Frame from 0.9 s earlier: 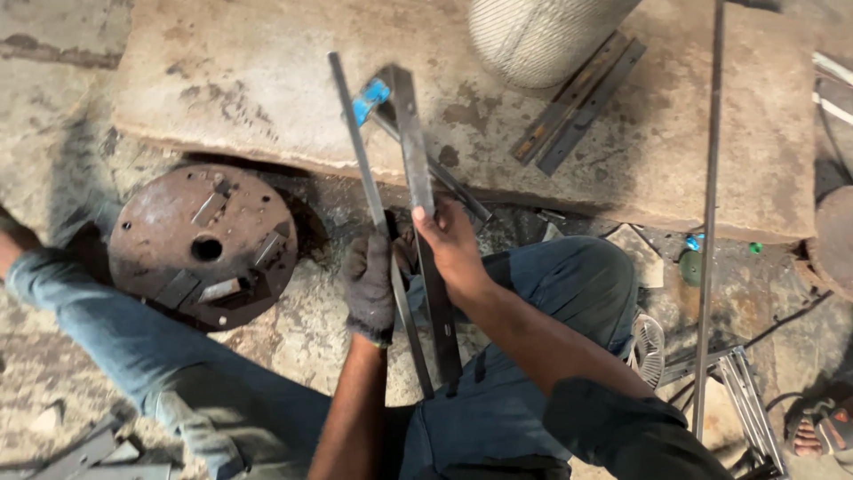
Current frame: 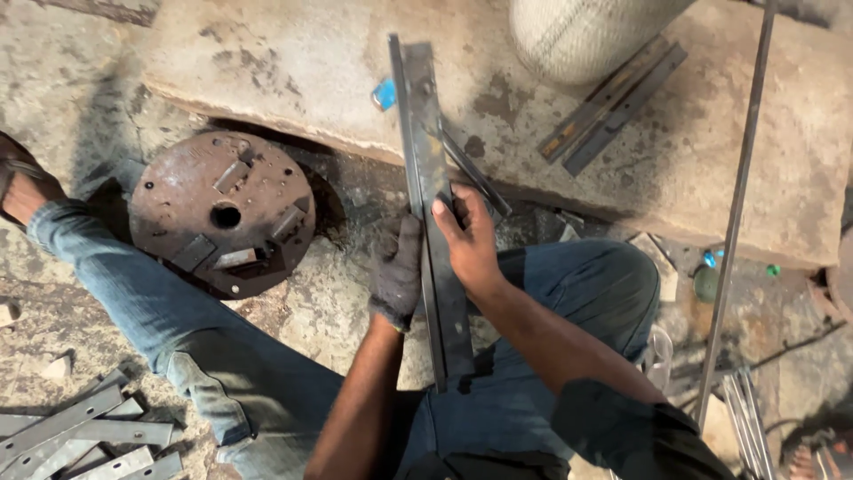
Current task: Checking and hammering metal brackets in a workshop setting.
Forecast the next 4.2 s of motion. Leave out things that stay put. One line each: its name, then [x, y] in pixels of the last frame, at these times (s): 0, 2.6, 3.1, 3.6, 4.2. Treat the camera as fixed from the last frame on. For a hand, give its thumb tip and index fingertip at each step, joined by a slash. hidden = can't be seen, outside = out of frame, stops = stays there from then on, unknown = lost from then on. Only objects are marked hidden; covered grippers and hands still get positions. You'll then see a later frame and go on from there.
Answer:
flat steel bracket with holes: [439, 207] [421, 203] [439, 236] [444, 226] [447, 222]
thin square steel bar: [417, 213] hidden [420, 245] [429, 236] [428, 236]
right hand: [436, 207]/[439, 195] [420, 216]/[428, 204] [437, 226]/[435, 214] [436, 218]/[419, 207] [442, 218]/[440, 205]

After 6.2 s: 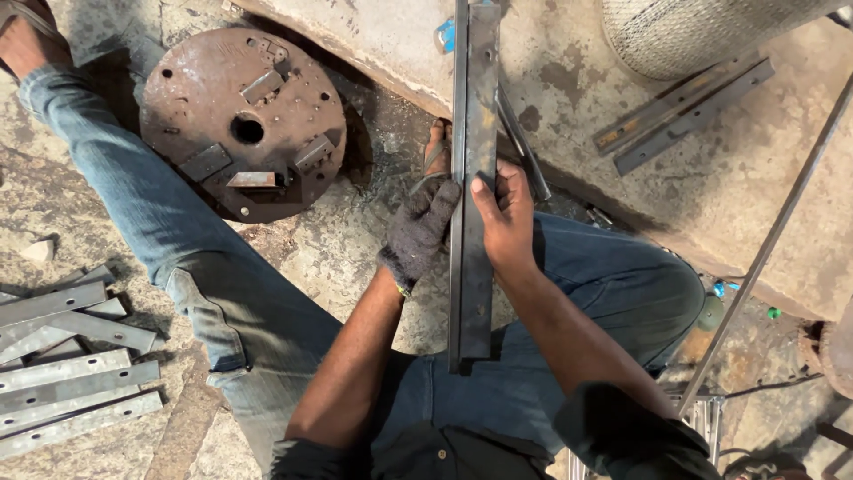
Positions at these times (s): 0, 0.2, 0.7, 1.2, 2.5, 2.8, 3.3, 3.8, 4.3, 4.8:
flat steel bracket with holes: [480, 181] [479, 179] [480, 185] [466, 210] [315, 164] [322, 160] [339, 164] [338, 154] [339, 158] [326, 158]
thin square steel bar: [457, 184] [459, 183] [412, 191] [385, 230] [342, 230] stops
blue-headed hammer: [504, 113] [504, 113] [504, 113] [504, 113] [510, 94] [446, 131] [338, 177] [358, 175] [328, 189] [357, 194]
left hand: [454, 188]/[464, 184] [455, 189]/[463, 196] [413, 198]/[415, 197] [393, 230]/[380, 227] [367, 216]/[378, 223] [369, 216]/[382, 222] [388, 214]/[395, 223] [386, 214]/[392, 222] [407, 219]/[400, 221] [383, 219]/[388, 221]
right hand: [476, 183]/[483, 167] [477, 182]/[484, 167] [481, 185]/[484, 171] [462, 197]/[477, 153] [520, 130]/[537, 119] [464, 165]/[469, 174] [372, 204]/[392, 194] [384, 243]/[398, 248] [361, 220]/[387, 217] [381, 256]/[393, 251]

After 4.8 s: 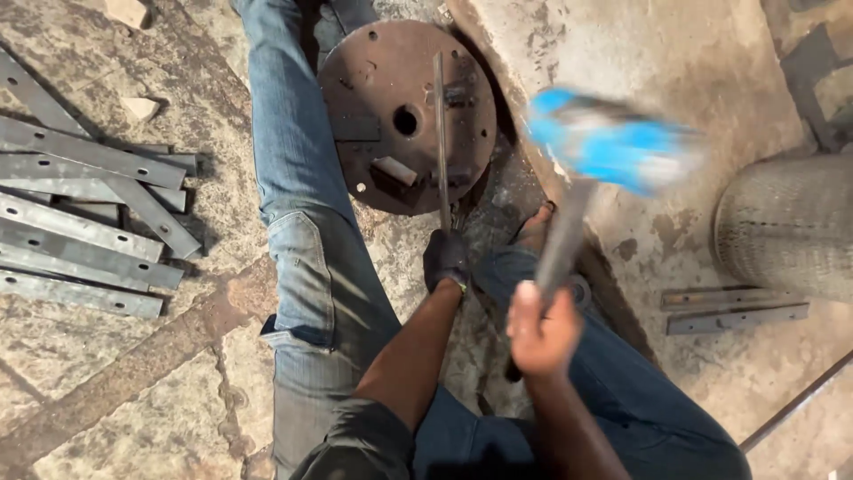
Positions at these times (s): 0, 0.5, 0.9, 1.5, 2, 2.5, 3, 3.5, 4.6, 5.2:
flat steel bracket with holes: [443, 157] [438, 154] [450, 145] [446, 189] [448, 165] [455, 166] [451, 176] [513, 170] [697, 265] [674, 278]
thin square steel bar: [476, 238] [476, 238] [476, 238] [476, 238] [476, 238] [476, 238] [476, 238] hidden [449, 262] [514, 264]
blue-headed hammer: [568, 233] [487, 214] [529, 244] [498, 222] [743, 209] [505, 209] [628, 243] [678, 258] stops
left hand: [457, 237]/[456, 241] [461, 218]/[458, 232] [456, 219]/[453, 234] [475, 238]/[469, 260] [457, 240]/[454, 252] [464, 236]/[458, 244] [460, 239]/[454, 251] [518, 251]/[495, 254] [462, 271]/[440, 259] [524, 261]/[514, 262]
right hand: [527, 286]/[531, 287] [477, 251]/[492, 261] [502, 295]/[510, 303] [478, 254]/[492, 263] [614, 247]/[618, 246] [492, 248]/[507, 256] [605, 248]/[631, 250] [596, 267]/[622, 249] [659, 304]/[636, 293] [649, 308]/[628, 295]

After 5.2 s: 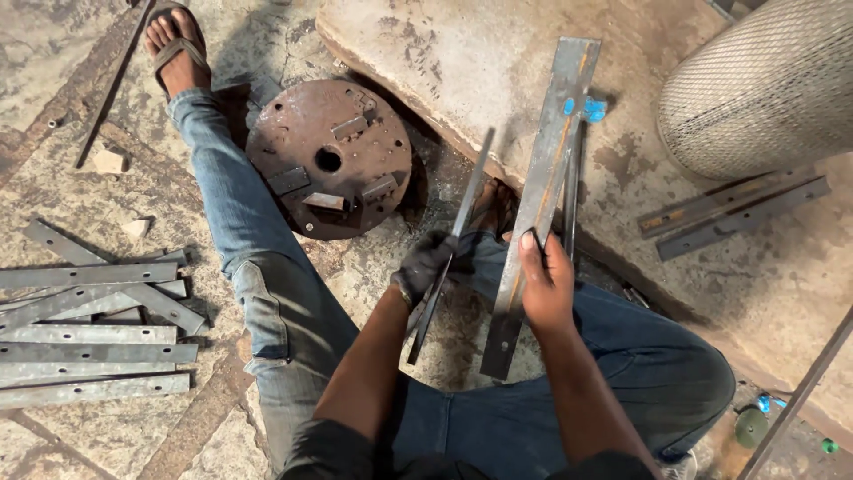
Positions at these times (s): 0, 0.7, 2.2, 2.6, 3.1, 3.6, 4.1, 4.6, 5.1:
flat steel bracket with holes: [540, 203] [507, 234] [524, 227] [523, 228] [521, 224] [545, 219] [508, 225] [514, 227] [516, 230]
thin square steel bar: [450, 247] [482, 215] [503, 225] [504, 226] [502, 223] [480, 215] [483, 214] [495, 221] [497, 230]
left hand: [455, 241]/[454, 245] [479, 217]/[485, 216] [502, 225]/[506, 212] [508, 219]/[506, 184] [503, 223]/[505, 212] [476, 212]/[481, 213] [481, 213]/[482, 216] [494, 219]/[497, 211] [499, 223]/[500, 226]
right hand: [526, 239]/[512, 235] [500, 238]/[498, 247] [519, 228]/[511, 228] [518, 230]/[508, 230] [514, 228]/[506, 226] [559, 219]/[530, 223] [505, 233]/[509, 227] [510, 232]/[515, 225] [516, 230]/[519, 222]

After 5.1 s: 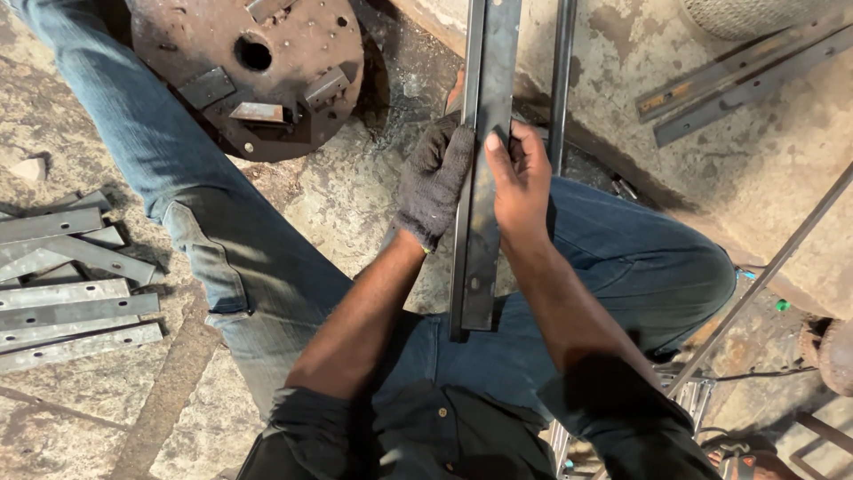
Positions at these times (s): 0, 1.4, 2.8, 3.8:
flat steel bracket with holes: [490, 140] [487, 135] [490, 135] [460, 102]
thin square steel bar: [467, 147] [462, 138] [464, 142] [391, 172]
left hand: [468, 136]/[470, 139] [455, 128]/[458, 107] [460, 128]/[465, 113] [395, 161]/[391, 170]
right hand: [491, 141]/[493, 130] [493, 142]/[494, 120] [495, 140]/[495, 120] [457, 151]/[465, 125]

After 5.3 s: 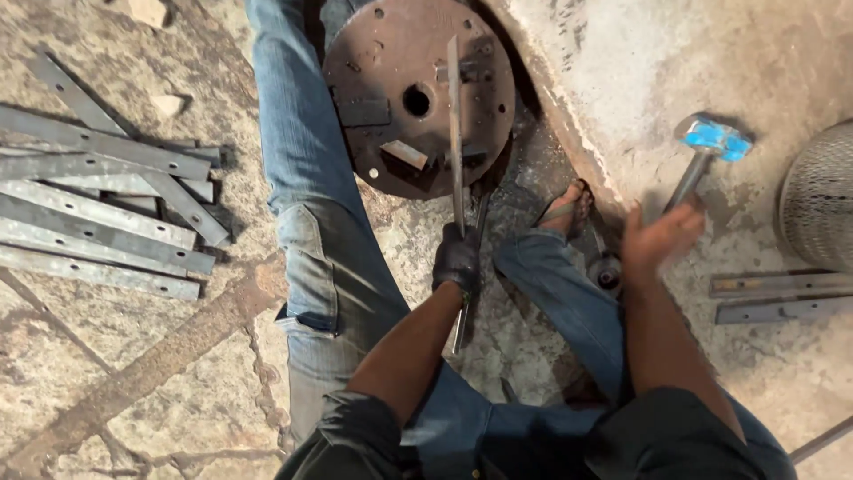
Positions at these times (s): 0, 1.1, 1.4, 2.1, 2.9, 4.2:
flat steel bracket with holes: [456, 149] [461, 137] [481, 148] [457, 126] [466, 142] [453, 115]
blue-headed hammer: [686, 189] [637, 186] [491, 192] [738, 239] [677, 246] [473, 163]
left hand: [472, 231]/[465, 234] [474, 218]/[471, 228] [485, 225]/[475, 231] [477, 213]/[469, 224] [477, 217]/[470, 224] [475, 194]/[479, 205]
right hand: [631, 208]/[687, 195] [557, 250]/[567, 238] [485, 221]/[512, 222] [569, 255]/[576, 250] [570, 290]/[566, 285] [468, 196]/[487, 205]

